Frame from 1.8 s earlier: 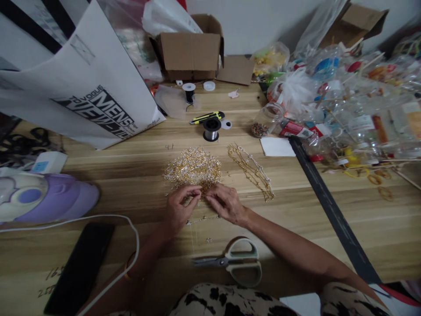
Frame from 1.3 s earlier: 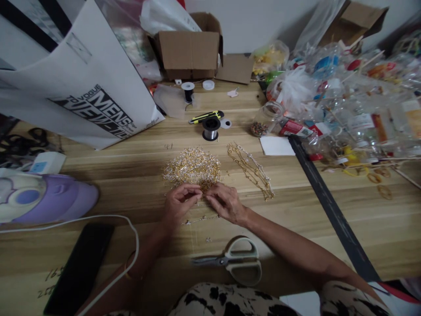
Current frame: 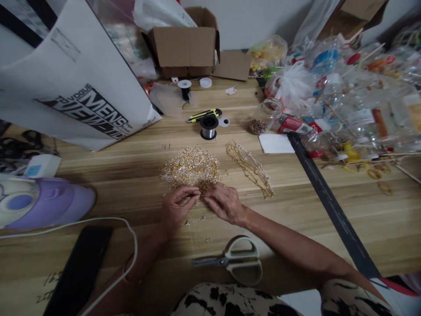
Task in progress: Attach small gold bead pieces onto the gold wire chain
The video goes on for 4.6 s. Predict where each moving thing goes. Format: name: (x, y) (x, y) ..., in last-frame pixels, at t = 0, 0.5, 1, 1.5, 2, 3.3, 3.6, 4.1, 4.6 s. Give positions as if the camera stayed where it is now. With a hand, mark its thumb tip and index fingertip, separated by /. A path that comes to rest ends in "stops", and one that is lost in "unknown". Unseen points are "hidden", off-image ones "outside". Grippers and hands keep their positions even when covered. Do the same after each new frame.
left hand: (199, 196)/(197, 192) (198, 196)/(199, 192) (199, 196)/(201, 194) (199, 196)/(202, 194) (200, 196)/(202, 197) (201, 198)/(203, 199) (200, 198)/(199, 195) (200, 197)/(200, 192) (199, 196)/(199, 190)

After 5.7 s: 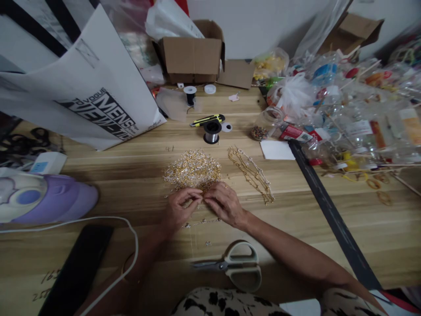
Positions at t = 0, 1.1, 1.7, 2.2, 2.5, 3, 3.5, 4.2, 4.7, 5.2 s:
thin wire strand with gold beads: (201, 222) (194, 225) stops
left hand: (201, 200)/(202, 194) (184, 190)/(186, 188) (184, 192)/(186, 194) (180, 188)/(183, 189) (188, 192)/(188, 190) (182, 190)/(187, 189) (170, 206)/(171, 209) (178, 191)/(182, 191) (190, 197)/(195, 195) (186, 193)/(189, 197)
right hand: (207, 201)/(204, 200) (211, 196)/(209, 198) stops

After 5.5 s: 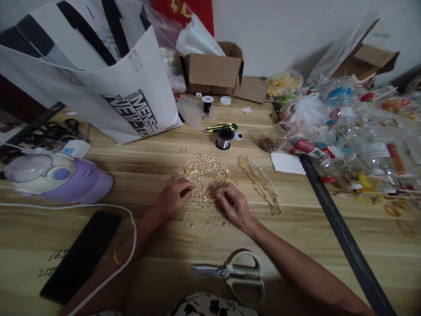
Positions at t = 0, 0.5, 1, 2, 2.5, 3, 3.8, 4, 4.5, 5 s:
left hand: (192, 189)/(195, 191) (198, 190)/(199, 192) (198, 191)/(199, 194) (194, 188)/(197, 192) (183, 181)/(188, 182) (178, 179)/(184, 179) (189, 186)/(190, 190) (187, 186)/(189, 190) (190, 186)/(191, 190) (187, 185)/(188, 187)

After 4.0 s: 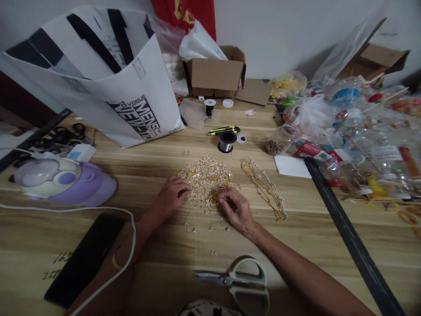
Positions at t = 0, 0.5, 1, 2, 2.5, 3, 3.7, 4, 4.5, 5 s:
left hand: (189, 190)/(192, 194) (192, 190)/(193, 194) (189, 189)/(190, 191) (185, 184)/(187, 185) (192, 190)/(195, 190) (195, 191)/(196, 195) (195, 192)/(197, 194) (191, 186)/(195, 186) (196, 186)/(196, 191) (194, 188)/(196, 191)

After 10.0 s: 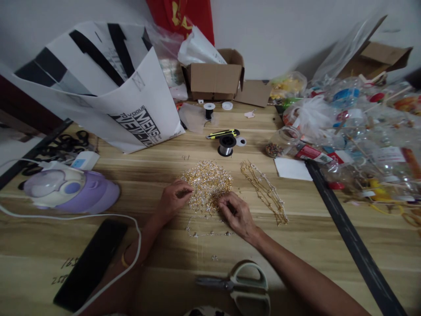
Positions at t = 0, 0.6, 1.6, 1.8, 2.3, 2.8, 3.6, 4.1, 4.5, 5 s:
left hand: (193, 192)/(193, 193) (193, 194)/(193, 193) (193, 192)/(193, 189) (193, 192)/(192, 189) (194, 192)/(193, 190) (191, 189)/(192, 192) (184, 190)/(185, 193) (185, 190)/(189, 190) (185, 194)/(186, 196) (175, 184)/(178, 183)

